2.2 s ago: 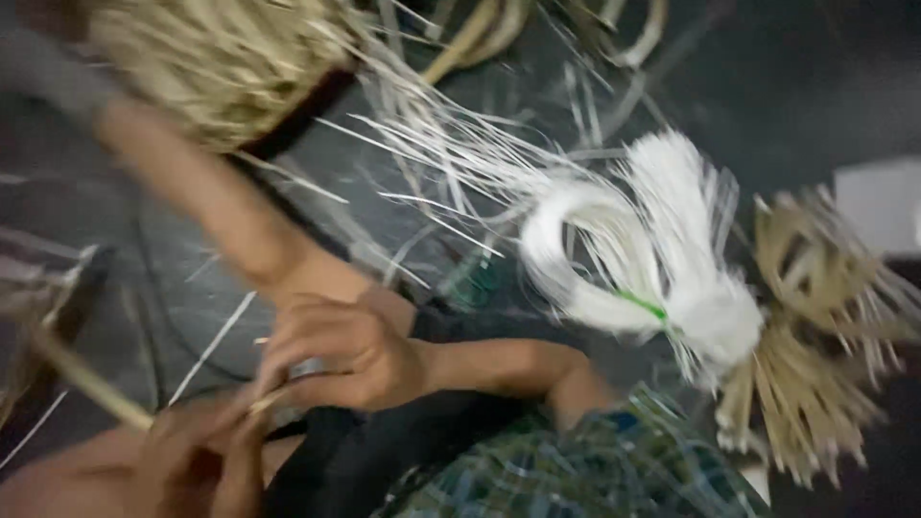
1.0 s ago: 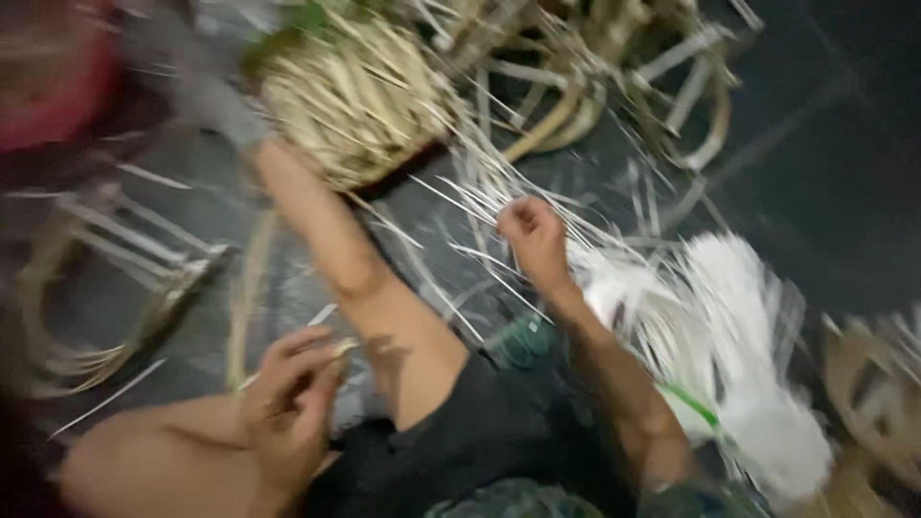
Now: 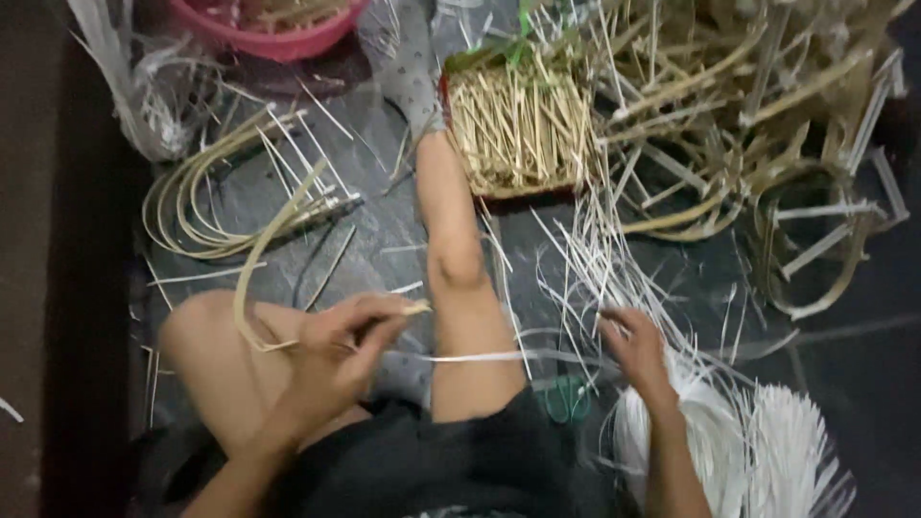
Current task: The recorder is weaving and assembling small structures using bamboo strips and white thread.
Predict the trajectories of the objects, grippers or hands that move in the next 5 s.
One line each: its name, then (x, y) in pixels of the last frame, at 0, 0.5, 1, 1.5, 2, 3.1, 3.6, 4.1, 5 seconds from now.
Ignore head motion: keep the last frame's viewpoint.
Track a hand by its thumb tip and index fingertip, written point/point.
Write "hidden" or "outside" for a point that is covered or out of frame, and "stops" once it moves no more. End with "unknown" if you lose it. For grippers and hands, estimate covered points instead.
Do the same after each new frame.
curved bamboo strip with crosspiece: (240, 302) (262, 339) (265, 323) (267, 323) (204, 322) (229, 334) (156, 344) (204, 335) (216, 322)
single white thread strand: (511, 355) (463, 356) (435, 393) (442, 396) (449, 400) (449, 389) (415, 368) (462, 389) (428, 384)
left hand: (388, 323)/(396, 306) (425, 393)/(432, 381) (405, 365)/(414, 336) (402, 368)/(410, 346) (402, 373)/(409, 352) (397, 374)/(401, 362) (398, 365)/(400, 350) (401, 380)/(396, 369) (408, 370)/(418, 346)
right hand: (601, 327)/(603, 315) (441, 307)/(421, 298) (455, 351)/(454, 341) (438, 357)/(433, 346) (437, 367)/(432, 352) (429, 361)/(425, 350) (424, 384)/(432, 367) (428, 366)/(424, 349) (423, 421)/(441, 416)

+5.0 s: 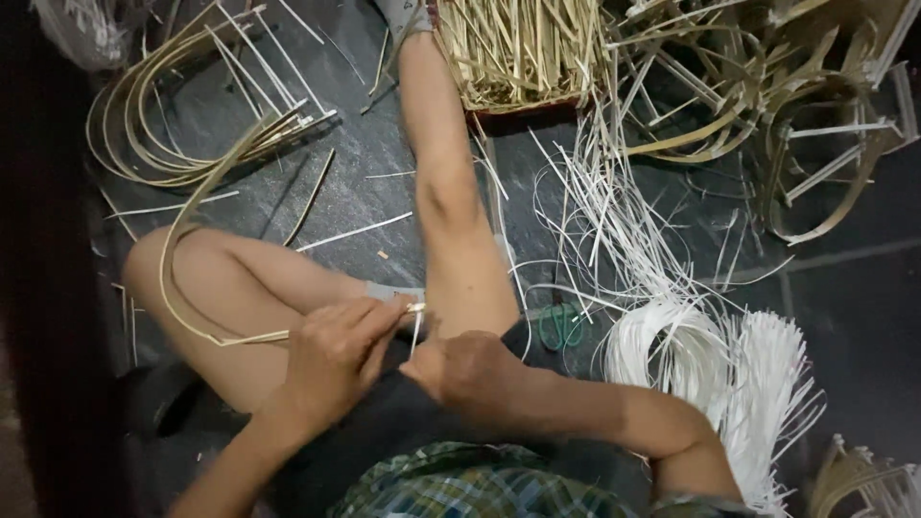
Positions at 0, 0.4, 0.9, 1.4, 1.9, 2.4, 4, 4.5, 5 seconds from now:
curved bamboo strip with crosspiece: (166, 281) (182, 289) (154, 264) (98, 282) (111, 280) (220, 302) (381, 174) (449, 193) (432, 187)
single white thread strand: (416, 340) (502, 304) (528, 310) (512, 328) (487, 354) (267, 301) (527, 168) (533, 184) (540, 201)
left hand: (393, 326)/(404, 301) (398, 342)/(402, 318) (409, 338)/(426, 303) (397, 328)/(408, 293) (406, 332)/(422, 297) (411, 402)/(401, 377) (313, 167)/(319, 159) (409, 265)/(409, 240) (413, 292)/(414, 271)
right hand: (411, 376)/(430, 370) (417, 262)/(417, 282) (436, 258)/(434, 273) (433, 264)/(419, 279) (436, 292)/(427, 298) (366, 314)/(349, 284) unknown

